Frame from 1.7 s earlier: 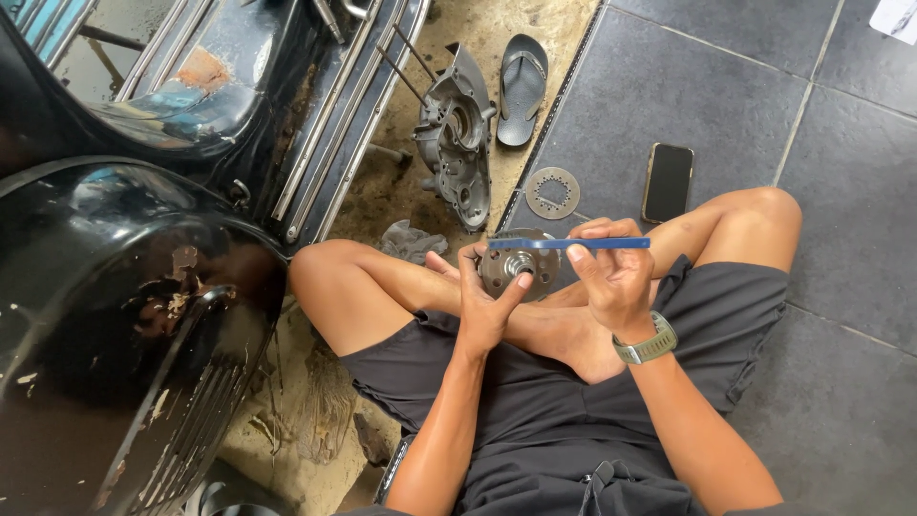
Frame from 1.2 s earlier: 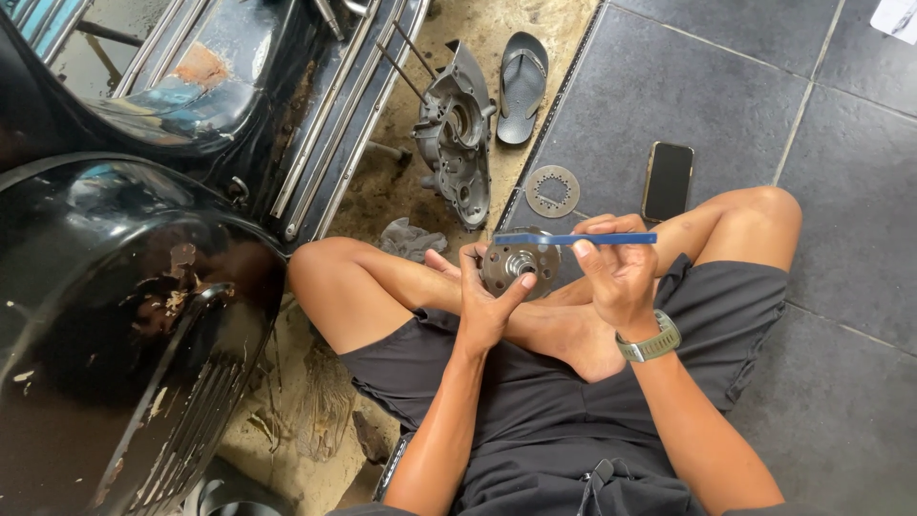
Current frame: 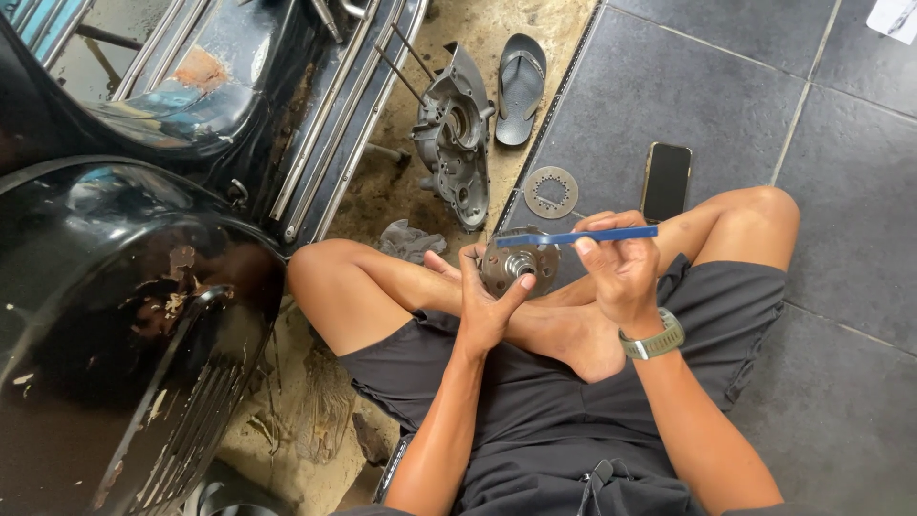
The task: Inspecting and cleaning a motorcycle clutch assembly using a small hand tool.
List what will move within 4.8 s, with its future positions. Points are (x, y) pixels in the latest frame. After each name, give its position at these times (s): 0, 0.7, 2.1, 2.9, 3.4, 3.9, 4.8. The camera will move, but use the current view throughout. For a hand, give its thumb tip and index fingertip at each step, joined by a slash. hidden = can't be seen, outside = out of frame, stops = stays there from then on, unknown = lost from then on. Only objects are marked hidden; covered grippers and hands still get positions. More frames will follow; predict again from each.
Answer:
blue-handled small wire brush: (576, 238) (573, 240) (590, 239) (599, 247) (577, 261) (592, 252) (572, 261)
left hand: (537, 277)/(496, 255) (533, 274)/(493, 252) (510, 265)/(476, 254) (507, 261)/(479, 246) (510, 258)/(481, 241) (508, 259)/(477, 240) (504, 257)/(472, 239)
right hand: (582, 241)/(594, 234) (576, 242)/(590, 238) (594, 234)/(606, 237) (602, 245)/(613, 244) (578, 258)/(587, 255) (594, 249)/(605, 247) (575, 257)/(584, 253)

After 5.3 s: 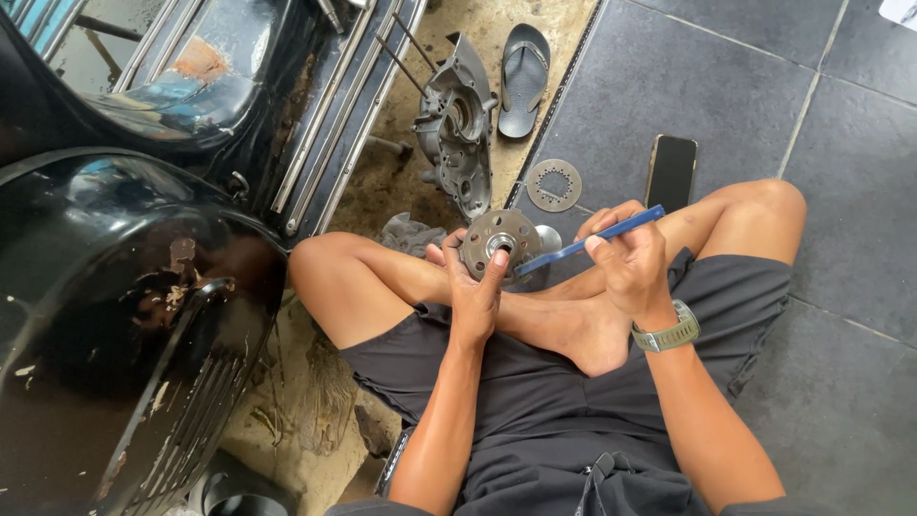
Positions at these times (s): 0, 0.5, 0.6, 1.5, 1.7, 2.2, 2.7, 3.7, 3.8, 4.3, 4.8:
round metal clutch hub plate with holes: (500, 248) (502, 248) (501, 247) (515, 221) (499, 200) (505, 220) (499, 251) (512, 279) (514, 278) (531, 281) (531, 285)
blue-handled small wire brush: (589, 242) (578, 251) (590, 240) (701, 196) (703, 192) (601, 250) (569, 252) (565, 274) (570, 267) (594, 251) (606, 248)
left hand: (505, 249)/(471, 230) (508, 249)/(474, 229) (508, 249)/(474, 229) (508, 233)/(500, 207) (470, 209)/(487, 181) (485, 225)/(501, 192) (454, 246)/(494, 207) (502, 266)/(519, 236) (508, 271)/(522, 239) (533, 272)/(542, 241) (527, 268)/(540, 243)
right hand: (591, 239)/(602, 235) (583, 246)/(592, 241) (595, 237)/(605, 232) (733, 193)/(732, 179) (736, 198)/(745, 178) (629, 276)/(659, 264) (595, 283)/(570, 241) (568, 283)/(562, 264) (571, 275)/(571, 257) (548, 261)/(577, 254) (558, 255)/(564, 252)

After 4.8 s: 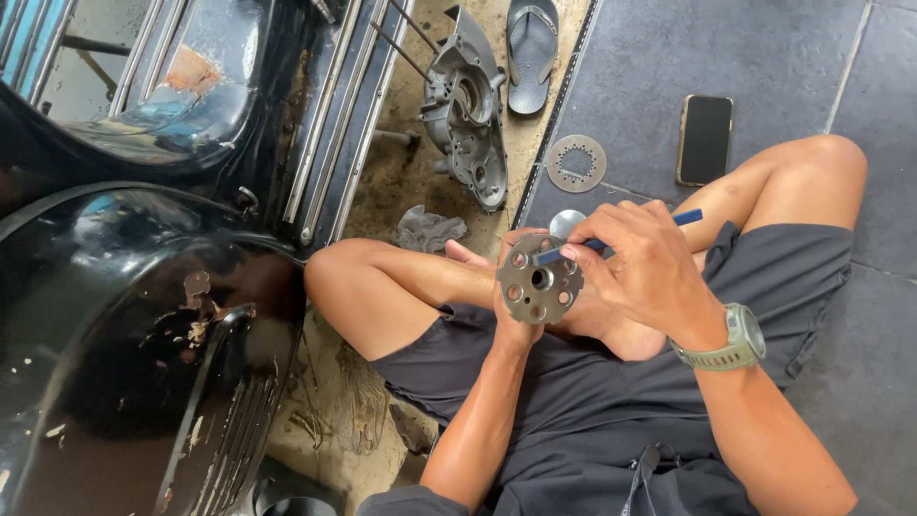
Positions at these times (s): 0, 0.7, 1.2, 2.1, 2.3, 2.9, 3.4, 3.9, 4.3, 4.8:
round metal clutch hub plate with holes: (542, 278) (541, 276) (541, 273) (552, 259) (551, 254) (548, 261) stops
blue-handled small wire brush: (618, 238) (610, 237) (598, 253) (635, 241) (605, 257) (608, 259) (605, 263) (610, 262) (600, 267) (613, 259)
left hand: (536, 261)/(549, 233) (472, 277)/(488, 259) (470, 276)/(488, 262) (523, 248)/(553, 235) (524, 248)/(556, 236) (520, 250)/(548, 232) (524, 254)/(543, 216) (524, 259)/(546, 221) (526, 253)/(546, 210) (521, 252)/(547, 213)
right hand: (566, 249)/(572, 246) (549, 254)/(558, 251) (548, 267)/(553, 265) (591, 239)/(583, 234) (558, 258)/(554, 254) (561, 258)/(560, 258) (560, 258)/(559, 256) (564, 250)/(564, 250) (549, 264)/(552, 268) (567, 248)/(569, 252)

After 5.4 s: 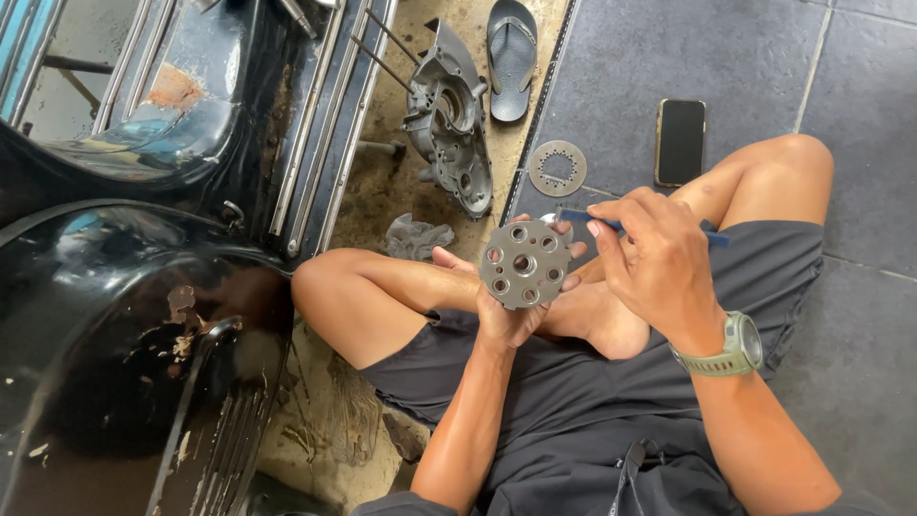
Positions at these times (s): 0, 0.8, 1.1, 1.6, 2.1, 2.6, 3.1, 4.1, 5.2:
blue-handled small wire brush: (642, 228) (601, 234) (597, 238) (596, 230) (590, 232) (587, 228) (600, 217) (612, 222) (598, 233)
left hand: (494, 249)/(523, 215) (491, 248)/(520, 217) (486, 251)/(516, 220) (448, 273)/(478, 247) (444, 274)/(478, 249) (442, 275)/(479, 251) (440, 276)/(483, 253) (438, 276)/(488, 256) (466, 248)/(540, 226)
right hand: (596, 220)/(588, 215) (548, 246)/(547, 249) (545, 248)/(543, 254) (546, 241)/(545, 247) (534, 246)/(537, 253) (534, 240)/(536, 248) (547, 227)/(547, 235) (565, 232)/(560, 231) (551, 243)/(553, 260)

